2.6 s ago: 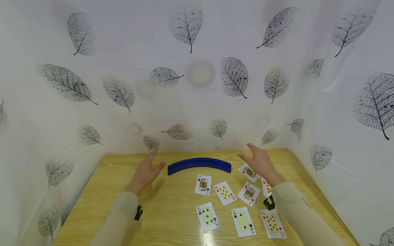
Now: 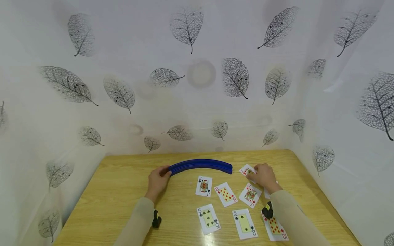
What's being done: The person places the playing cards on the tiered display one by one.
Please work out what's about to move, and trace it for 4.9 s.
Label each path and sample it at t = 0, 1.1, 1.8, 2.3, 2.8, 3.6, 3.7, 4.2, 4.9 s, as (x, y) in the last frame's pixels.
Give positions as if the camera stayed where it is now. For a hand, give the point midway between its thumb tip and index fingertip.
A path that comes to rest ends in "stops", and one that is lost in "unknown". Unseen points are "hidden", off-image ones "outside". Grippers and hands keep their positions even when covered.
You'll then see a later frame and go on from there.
jack of hearts playing card: (249, 173) (249, 173) (252, 170) (249, 165) (242, 158) (218, 157) (217, 158) (205, 156) (192, 156)
right hand: (251, 173) (251, 173) (256, 167) (252, 161) (246, 156) (223, 155) (221, 155) (210, 153) (197, 152)

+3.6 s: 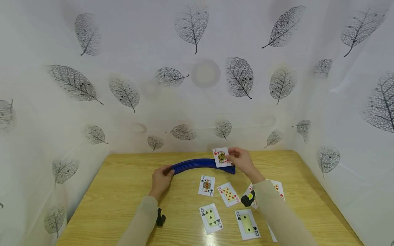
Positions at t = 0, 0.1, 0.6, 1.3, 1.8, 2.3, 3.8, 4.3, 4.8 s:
jack of hearts playing card: (222, 157) (220, 157) (208, 155) (195, 155) (186, 155) (179, 157) stops
right hand: (226, 154) (224, 155) (213, 153) (201, 152) (192, 153) (184, 153) (183, 156) (183, 156) (187, 154)

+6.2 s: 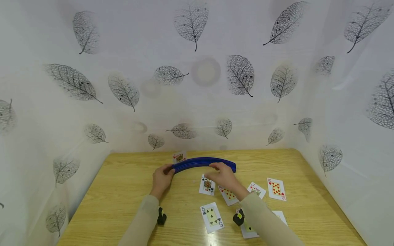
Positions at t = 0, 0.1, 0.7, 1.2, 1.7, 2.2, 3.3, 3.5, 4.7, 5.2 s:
right hand: (207, 170) (208, 173) (211, 183) (212, 185) (211, 185) (211, 185) (211, 186) (211, 186) (211, 185) (211, 178)

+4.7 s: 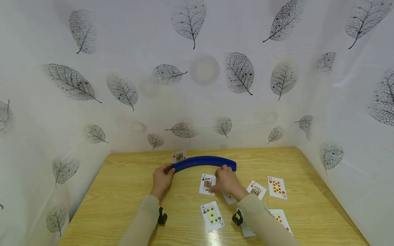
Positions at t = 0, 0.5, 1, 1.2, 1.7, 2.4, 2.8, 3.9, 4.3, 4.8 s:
jack of spades playing card: (207, 184) (206, 183) (204, 180) (202, 176) (197, 170) (190, 163) (187, 163) (183, 162) stops
right hand: (211, 184) (211, 177) (208, 172) (206, 170) (200, 165) (192, 158) (190, 157) stops

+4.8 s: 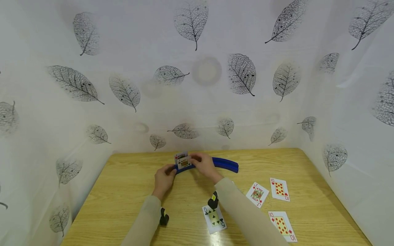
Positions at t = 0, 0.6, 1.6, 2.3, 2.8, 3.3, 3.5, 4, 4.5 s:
right hand: (189, 158) (195, 158) (207, 180) (213, 205) (216, 213) stops

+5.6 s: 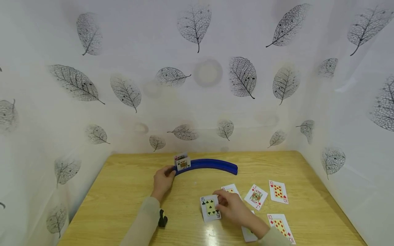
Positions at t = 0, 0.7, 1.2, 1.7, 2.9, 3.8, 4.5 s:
five of clubs playing card: (211, 208) (210, 182) (205, 171) (202, 161) (197, 155) stops
right hand: (214, 201) (214, 179) (208, 167) (205, 158) (201, 151) (201, 152) (205, 152)

